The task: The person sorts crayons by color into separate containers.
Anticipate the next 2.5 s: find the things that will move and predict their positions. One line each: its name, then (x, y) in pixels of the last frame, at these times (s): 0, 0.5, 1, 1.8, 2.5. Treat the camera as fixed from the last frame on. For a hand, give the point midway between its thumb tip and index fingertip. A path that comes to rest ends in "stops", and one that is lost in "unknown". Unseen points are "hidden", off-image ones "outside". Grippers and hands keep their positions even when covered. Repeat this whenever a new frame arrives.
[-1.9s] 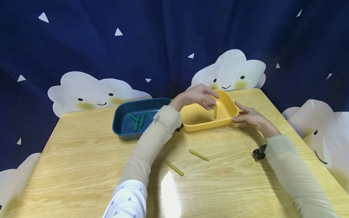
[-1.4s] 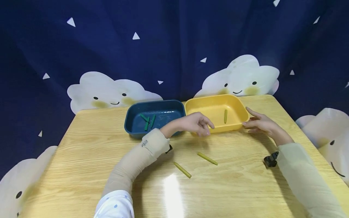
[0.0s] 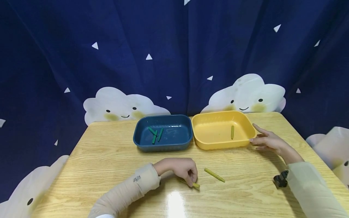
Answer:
yellow crayon: (191, 183) (196, 161) (205, 144) (215, 119) (225, 107)
left hand: (194, 185) (201, 161) (209, 142) (218, 118) (227, 105)

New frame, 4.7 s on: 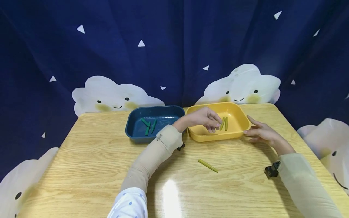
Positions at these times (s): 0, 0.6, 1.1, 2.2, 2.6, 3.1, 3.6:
yellow crayon: (208, 165) (208, 165) (209, 166) (220, 150) (224, 134) (228, 117) (231, 101)
left hand: (222, 125) (218, 153) (209, 162) (215, 150) (218, 136) (223, 120) (226, 104)

